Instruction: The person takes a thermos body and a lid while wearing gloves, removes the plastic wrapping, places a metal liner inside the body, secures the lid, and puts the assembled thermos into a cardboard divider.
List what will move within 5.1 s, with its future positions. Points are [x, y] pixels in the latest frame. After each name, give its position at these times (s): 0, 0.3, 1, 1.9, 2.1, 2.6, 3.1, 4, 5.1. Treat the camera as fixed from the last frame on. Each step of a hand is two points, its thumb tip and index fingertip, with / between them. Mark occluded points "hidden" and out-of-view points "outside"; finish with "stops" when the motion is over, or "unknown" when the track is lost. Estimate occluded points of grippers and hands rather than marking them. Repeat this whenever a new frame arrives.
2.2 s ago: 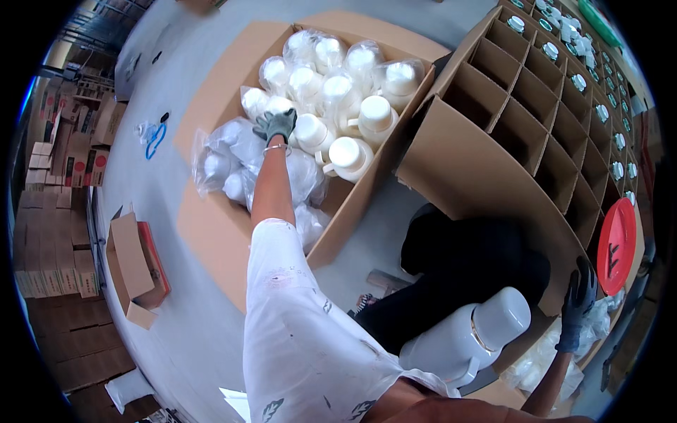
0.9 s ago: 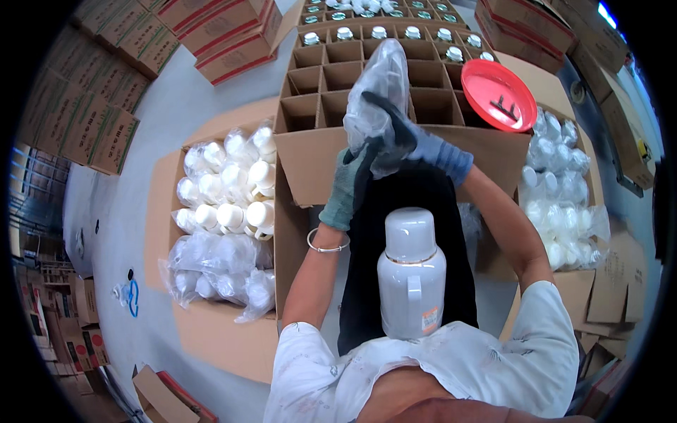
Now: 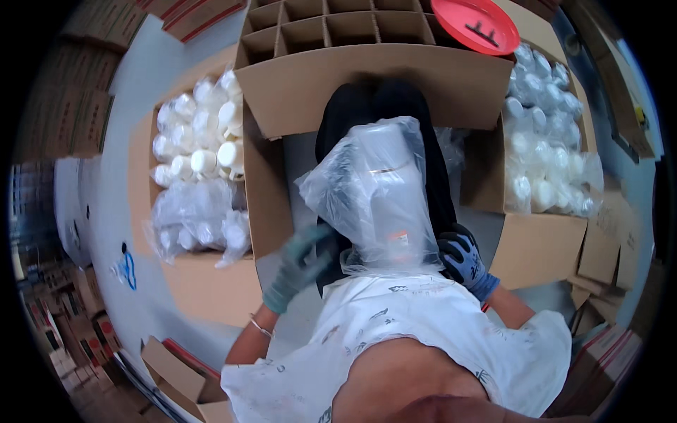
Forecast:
pale grey thermos: [389, 201] [375, 197] [219, 198] [230, 193] stops
clear plastic bag: [365, 196] [370, 205] [218, 200] [228, 195] stops
cream thermos body with handle: [234, 163] [234, 163] [234, 163] [252, 161] [230, 147] [340, 151] [345, 30] [390, 192] [392, 186]
white cup lid: [227, 155] [227, 155] [227, 155] [243, 156] [215, 127] [304, 48] [475, 20] stops
left hand: [336, 256]/[337, 232] [338, 206]/[326, 189] [226, 218]/[227, 222] [245, 171]/[241, 172] [225, 158]/[218, 158] [263, 148]/[263, 108] [303, 112]/[296, 85] [339, 157]/[342, 137] [300, 154]/[316, 140]
right hand: [441, 271]/[438, 259] [437, 270]/[433, 251] [312, 176]/[291, 162] [255, 203]/[239, 192] [281, 154]/[260, 131] [324, 49]/outside [459, 17]/outside [409, 164]/[397, 149] [453, 136]/[441, 119]

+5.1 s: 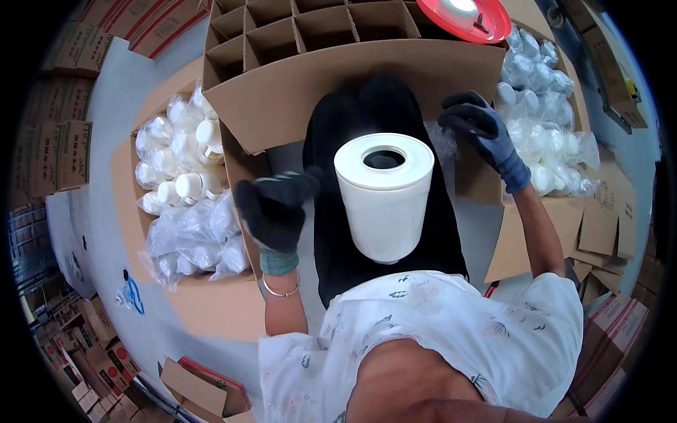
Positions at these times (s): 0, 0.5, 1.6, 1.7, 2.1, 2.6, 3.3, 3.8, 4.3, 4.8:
cream thermos body with handle: [385, 206] [385, 206] [385, 206] [385, 206] [385, 206] [385, 206] [352, 240] [322, 188] [329, 159] [372, 207]
white base cap with black center: [384, 161] [384, 161] [356, 12] stops
shiny silver thermos liner: outside outside outside outside outside [379, 26] [281, 230] [339, 154] [365, 126] [378, 176]
left hand: [283, 185]/[298, 166] [306, 185]/[305, 143] [377, 86]/[368, 55] [366, 85]/[358, 55] [365, 76]/[361, 51] [369, 70]/outside [301, 232]/[278, 208] [304, 196]/[294, 170] [305, 182]/[300, 161] [374, 174]/[362, 167]
right hand: [448, 143]/[433, 126] [434, 152]/[422, 118] [350, 0]/outside outside outside [443, 36]/[423, 42] [418, 277]/[427, 212] [360, 230]/[309, 114] [350, 190]/[364, 75] [419, 138]/[423, 120]

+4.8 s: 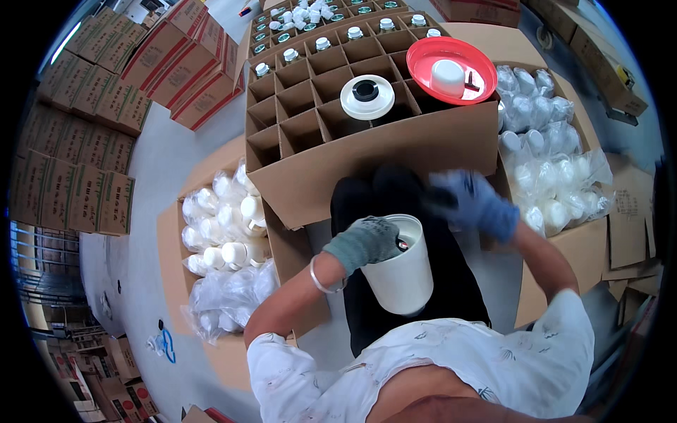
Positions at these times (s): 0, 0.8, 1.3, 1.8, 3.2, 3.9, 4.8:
cream thermos body with handle: [399, 270] [406, 264] [406, 264] [406, 264] [431, 300] [455, 225] [380, 197]
white base cap with black center: [367, 96] [387, 133] [356, 143] [372, 171] [470, 284] [497, 219] [398, 161]
left hand: [401, 242]/[392, 237] [393, 165]/[385, 126] [337, 155]/[365, 131] [369, 209]/[363, 170] [397, 281]/[408, 266] [433, 234]/[444, 217] [323, 185]/[330, 176]
right hand: [435, 208]/[436, 193] [391, 111]/[367, 117] [380, 159]/[355, 126] [412, 167]/[398, 160] [467, 288]/[452, 250] [493, 189]/[463, 178] [453, 116]/[447, 93]

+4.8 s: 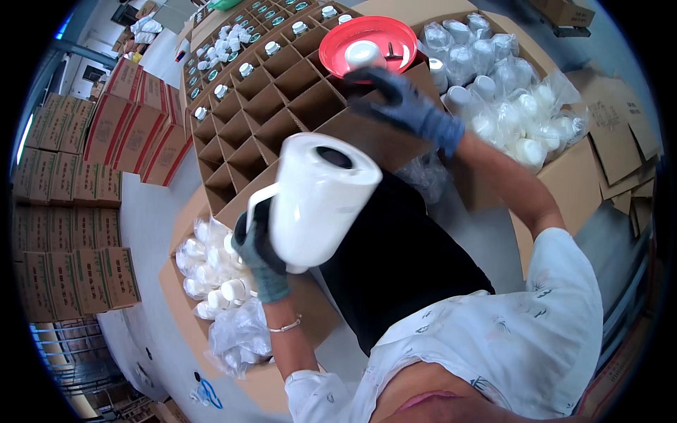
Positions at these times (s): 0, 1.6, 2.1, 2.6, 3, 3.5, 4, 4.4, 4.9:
cream thermos body with handle: [317, 203] [333, 234] [308, 224] [342, 254] [335, 256] [358, 296] [328, 233] [310, 243] [261, 199]
white cup lid: [363, 55] [363, 55] [363, 55] [363, 55] [363, 55] [363, 55] [363, 55] [363, 55] [299, 87]
white base cap with black center: [333, 159] [365, 190] [321, 184] [367, 231] [340, 225] [393, 273] [350, 188] hidden hidden
small metal pronged wrench: [391, 53] [365, 196] [333, 103] [356, 240] [354, 239] [443, 296] [364, 184] [408, 45] [399, 50]
left hand: [262, 209]/[268, 198] [285, 243]/[280, 228] [251, 240]/[254, 231] [300, 243]/[304, 230] [282, 248]/[291, 234] [329, 258]/[345, 249] [279, 248]/[272, 239] [284, 261]/[287, 253] [296, 234]/[287, 223]
right hand: [366, 96]/[354, 75] [349, 180]/[341, 164] [342, 87]/[334, 89] [375, 223]/[318, 229] [376, 241]/[330, 238] [407, 287]/[384, 290] [345, 176]/[341, 166] [394, 41]/[399, 32] [321, 106]/[290, 44]

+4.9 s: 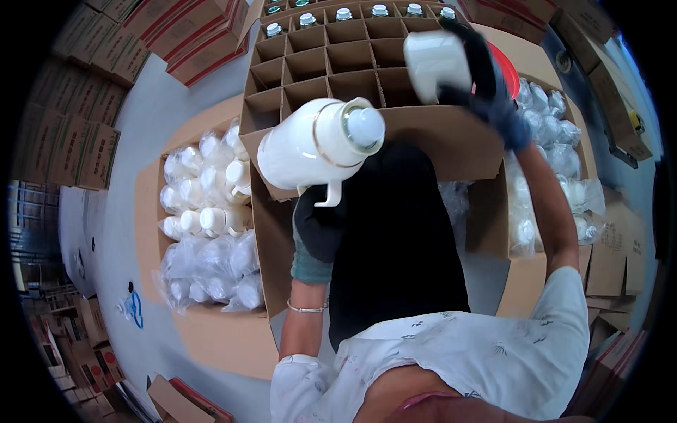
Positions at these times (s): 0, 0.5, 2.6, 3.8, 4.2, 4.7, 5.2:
cream thermos body with handle: [312, 146] [396, 261] [400, 277] [309, 295] [237, 204] [246, 212] [233, 213]
white cup lid: [436, 66] [427, 171] [398, 214] [243, 294] [224, 196] [240, 207] [226, 209]
clear plastic bag: hidden hidden [348, 130] [307, 301] [235, 203] [245, 214] [232, 212]
white cup lid: [210, 219] [210, 219] [210, 219] [210, 219] [210, 219] [210, 219] [223, 211]
left hand: [331, 199]/[327, 184] [381, 223]/[411, 204] [305, 158]/[310, 143] [293, 312]/[283, 295] [251, 218]/[252, 220] [239, 212]/[246, 214] [242, 217]/[241, 219]
right hand: [435, 93]/[446, 24] [427, 169]/[403, 154] [414, 116]/[411, 89] [376, 279]/[364, 268] [301, 220]/[289, 209] [261, 215]/[262, 205] [260, 223]/[246, 209]

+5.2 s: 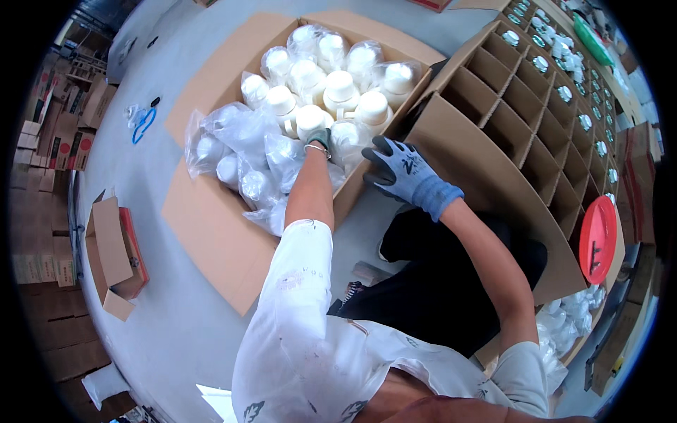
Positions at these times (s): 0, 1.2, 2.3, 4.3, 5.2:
white base cap with black center: hidden hidden hidden [549, 239] [567, 171]
cream thermos body with handle: [313, 125] [503, 232] [449, 321] [450, 307] [450, 307]
white cup lid: [310, 118] [605, 249] [594, 246] stops
left hand: [323, 139]/[317, 139] [476, 209]/[491, 196] [452, 274]/[467, 261] [534, 278]/[566, 264] [525, 225]/[538, 204]
right hand: [370, 182]/[366, 155] [608, 239]/[616, 231] [517, 319]/[521, 303] [551, 237]/[548, 207] [549, 85]/[559, 84]

